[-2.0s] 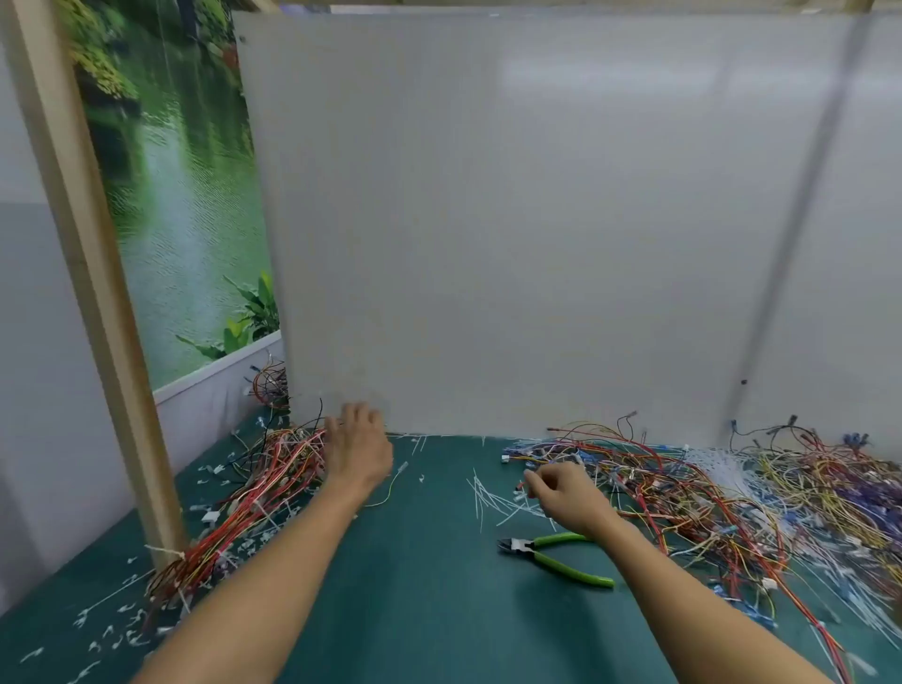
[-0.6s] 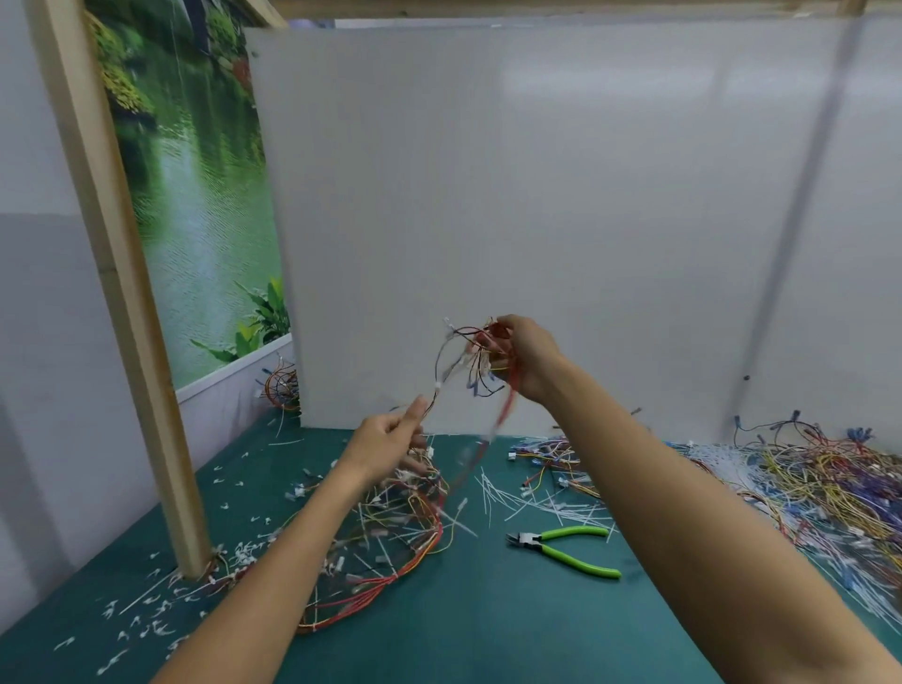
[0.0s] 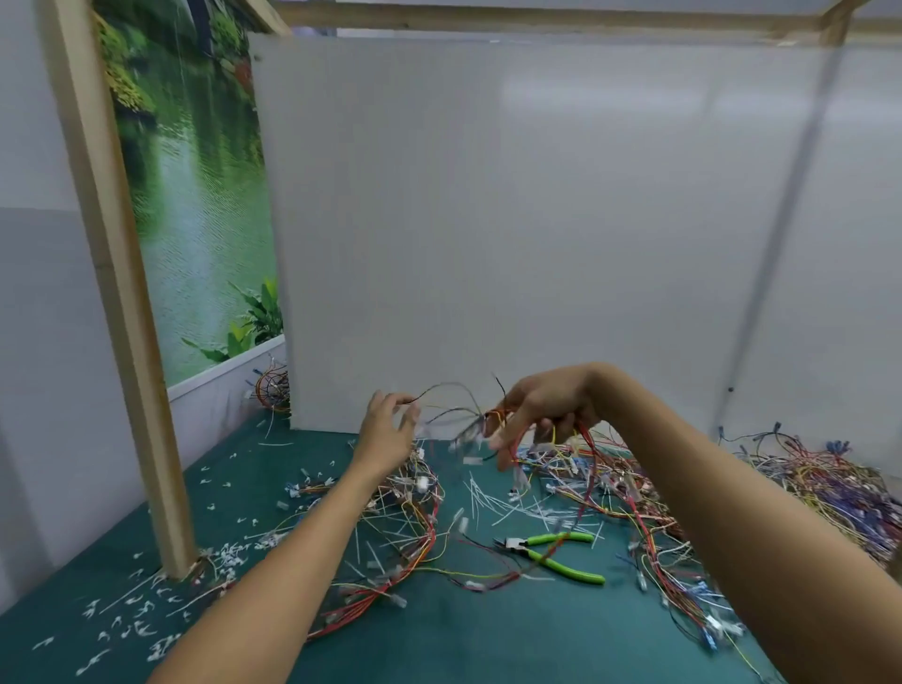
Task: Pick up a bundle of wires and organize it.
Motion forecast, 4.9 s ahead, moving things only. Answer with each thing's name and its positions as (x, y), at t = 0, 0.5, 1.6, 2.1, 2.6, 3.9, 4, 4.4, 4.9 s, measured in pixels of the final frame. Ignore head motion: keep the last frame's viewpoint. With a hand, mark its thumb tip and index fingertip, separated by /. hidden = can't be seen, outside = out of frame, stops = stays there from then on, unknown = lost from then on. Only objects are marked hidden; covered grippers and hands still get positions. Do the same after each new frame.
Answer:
red and yellow wire harness: (571, 434) (574, 449) (636, 371) (654, 396) (635, 409) (543, 534) (534, 546) (537, 550) (536, 564)
loose bundle of colored wires: (388, 536) (388, 536) (335, 521) (307, 492) (317, 496) (309, 517) stops
left hand: (423, 404)/(416, 399) (442, 375)/(437, 381) (445, 527)/(428, 534) (352, 501)/(353, 510) (360, 512)/(328, 542) (460, 508)/(470, 523) (465, 513)/(476, 528) (475, 507)/(477, 529) (471, 508)/(473, 522)
right hand: (496, 445)/(503, 443) (497, 435)/(520, 424) (598, 306)/(594, 294) (620, 328)/(607, 316) (639, 370)/(649, 361) (565, 480)/(557, 482) (554, 497)/(549, 496) (565, 498)/(556, 500) (546, 503)/(547, 486)

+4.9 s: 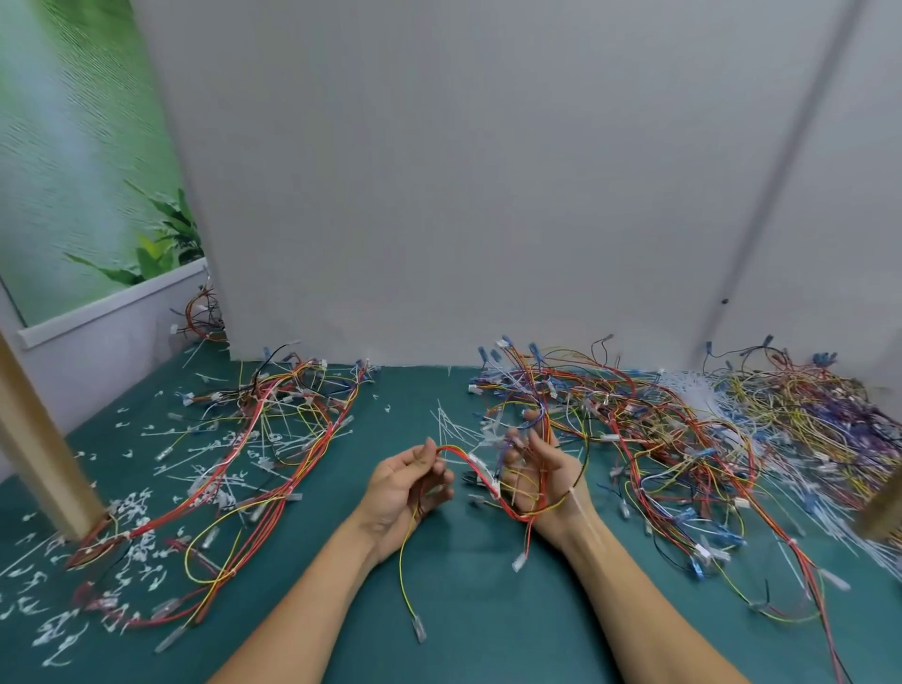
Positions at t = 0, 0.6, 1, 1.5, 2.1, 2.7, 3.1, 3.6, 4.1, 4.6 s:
red and yellow wire harness: (510, 501) (511, 504) (520, 479) (513, 485) (509, 499) (517, 391) (527, 384) (521, 369) (540, 384) (526, 377)
left hand: (435, 444)/(438, 459) (444, 459)/(452, 463) (449, 461)/(457, 467) (441, 456)/(446, 460) (444, 462)/(442, 458) (438, 350)/(431, 337) (416, 369)/(415, 363) (421, 354)/(417, 350) (437, 362)/(430, 368) (476, 346)/(476, 345)
right hand: (522, 433)/(523, 415) (516, 439)/(524, 418) (540, 425)/(510, 417) (531, 420)/(506, 406) (528, 414)/(496, 410) (534, 319)/(517, 318) (556, 320)/(548, 302) (556, 323)/(541, 306) (553, 329)/(534, 299) (537, 329)/(508, 303)

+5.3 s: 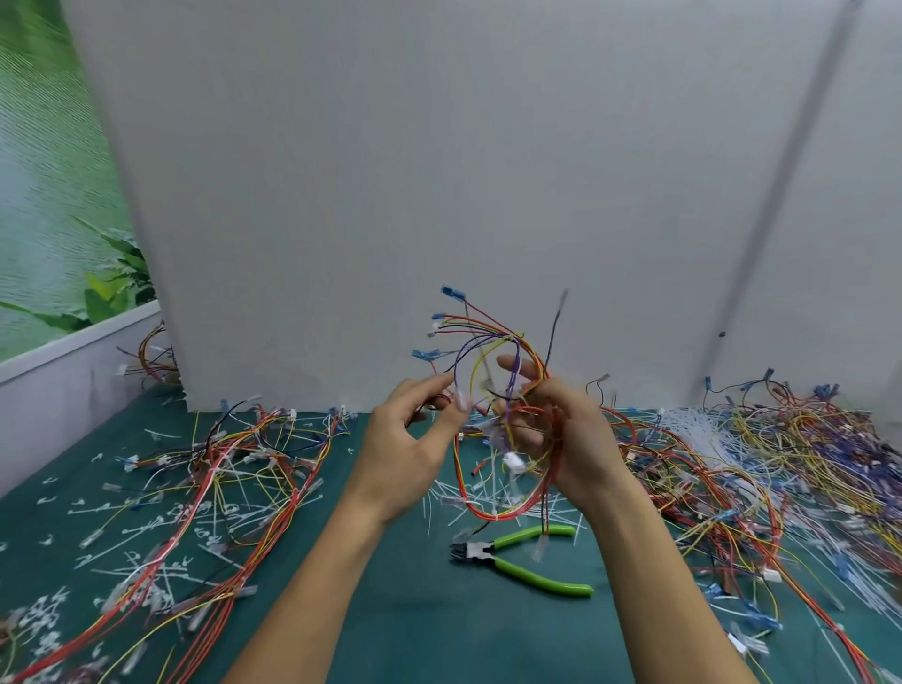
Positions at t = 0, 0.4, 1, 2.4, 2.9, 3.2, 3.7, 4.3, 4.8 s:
red and yellow wire harness: (507, 437) (496, 429) (467, 445) (459, 456) (463, 460) (465, 455) (459, 462) (440, 437) (429, 417)
left hand: (465, 398)/(464, 375) (452, 399)/(462, 427) (413, 361)/(443, 414) (452, 391)/(460, 422) (444, 406)/(460, 423) (461, 396)/(482, 402) (446, 406)/(451, 422) (396, 374)/(416, 388) (378, 363)/(407, 358)
right hand: (516, 389)/(492, 364) (527, 389)/(497, 357) (513, 414)/(467, 360) (457, 387)/(459, 394) (464, 391)/(465, 403) (476, 384)/(478, 397) (464, 391)/(463, 400) (522, 363)/(500, 363) (490, 431)/(475, 422)

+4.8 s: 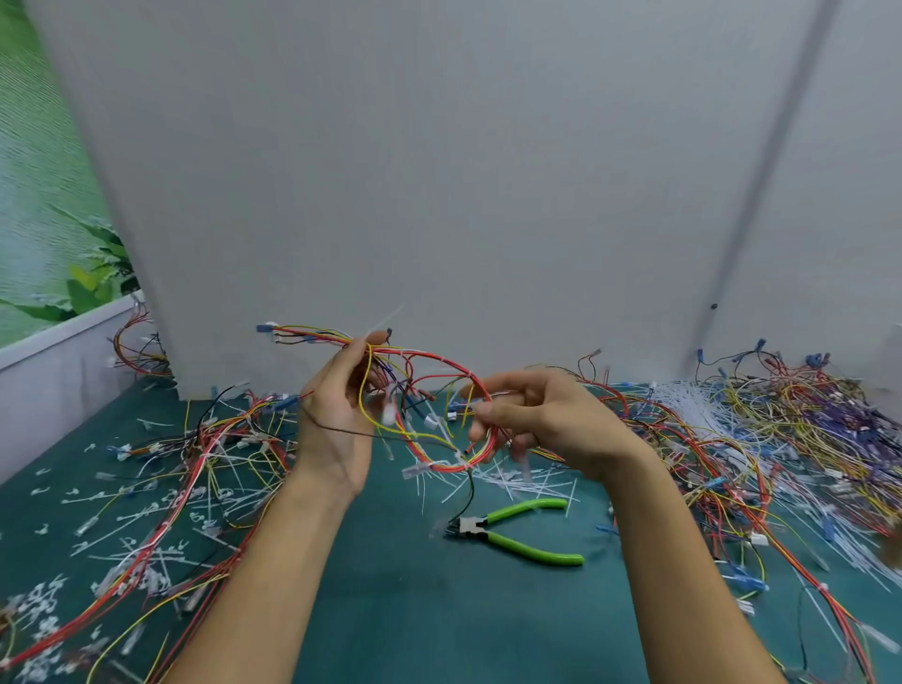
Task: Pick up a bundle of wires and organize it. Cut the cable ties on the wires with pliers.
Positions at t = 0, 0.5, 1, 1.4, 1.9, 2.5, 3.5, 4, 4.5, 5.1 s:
red and yellow wire harness: (416, 395) (429, 390) (411, 400) (390, 404) (423, 467) (447, 464) (415, 482) (396, 481) (409, 460) (420, 450)
green-handled cutting pliers: (512, 530) (512, 530) (512, 530) (512, 530) (512, 530) (512, 530) (505, 534) (526, 421) (481, 401) (452, 418)
left hand: (363, 342)/(391, 336) (381, 356)/(400, 364) (314, 323)/(354, 344) (320, 324)/(325, 322) (372, 330)/(375, 307) (334, 300)/(342, 295) (405, 386)/(410, 386) (411, 392)/(428, 381) (404, 376)/(404, 362) (394, 360)/(384, 341)
right hand: (477, 407)/(463, 398) (510, 369)/(488, 358) (498, 377)/(478, 379) (458, 404)/(451, 425) (410, 422)/(409, 373) (445, 375)/(438, 366) (500, 566)/(500, 519) (512, 390)/(504, 418) (472, 372)/(451, 402) (441, 406)/(421, 416)

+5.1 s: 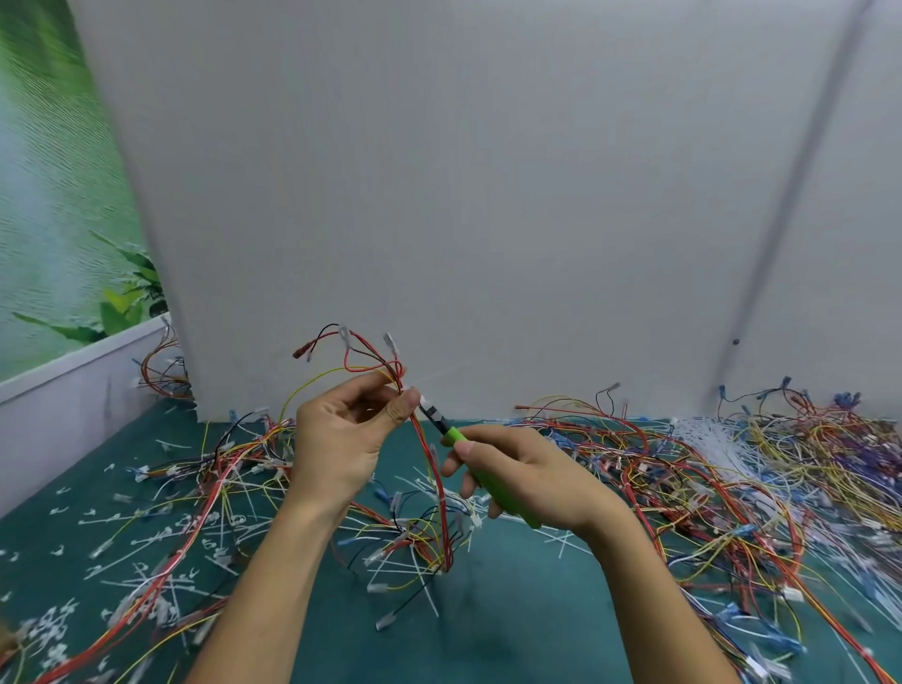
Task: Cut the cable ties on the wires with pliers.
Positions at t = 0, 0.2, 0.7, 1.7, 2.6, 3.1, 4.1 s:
red and yellow wire harness: (437, 487) (439, 488) (436, 483) (426, 496) (447, 510) (472, 510) (456, 511)
green-handled cutting pliers: (472, 456) (469, 454) (463, 450) (449, 461) (499, 426) (500, 412) (511, 412)
left hand: (414, 393)/(404, 373) (421, 396)/(413, 377) (417, 396)/(404, 383) (417, 405)/(417, 388) (450, 436)/(457, 426) (468, 426)/(472, 438) (461, 424)/(471, 425)
right hand: (460, 442)/(439, 450) (457, 438)/(439, 450) (450, 429)/(440, 463) (444, 417)/(433, 469) (465, 413)/(466, 412) (464, 416)/(467, 402) (466, 412)/(478, 396)

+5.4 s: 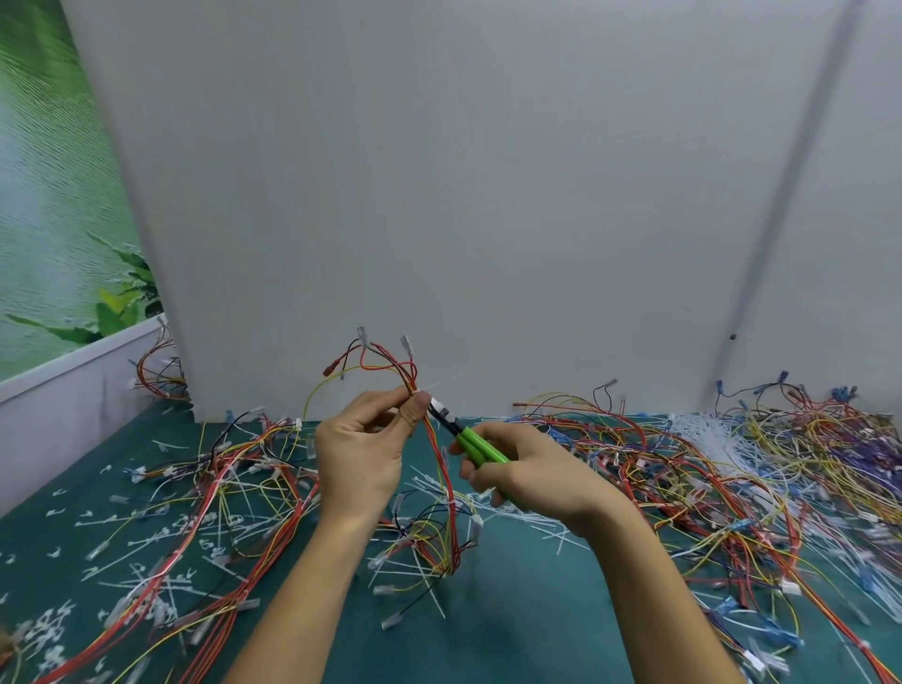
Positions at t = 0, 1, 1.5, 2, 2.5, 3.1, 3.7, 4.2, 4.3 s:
red and yellow wire harness: (445, 487) (436, 497) stops
green-handled cutting pliers: (476, 447) (459, 454) stops
right hand: (468, 479)/(450, 457) (441, 456)/(435, 461) (437, 447)/(439, 464) (432, 448)/(430, 461) (426, 444)/(429, 459) (437, 439)/(435, 460) (434, 429)/(436, 465) stops

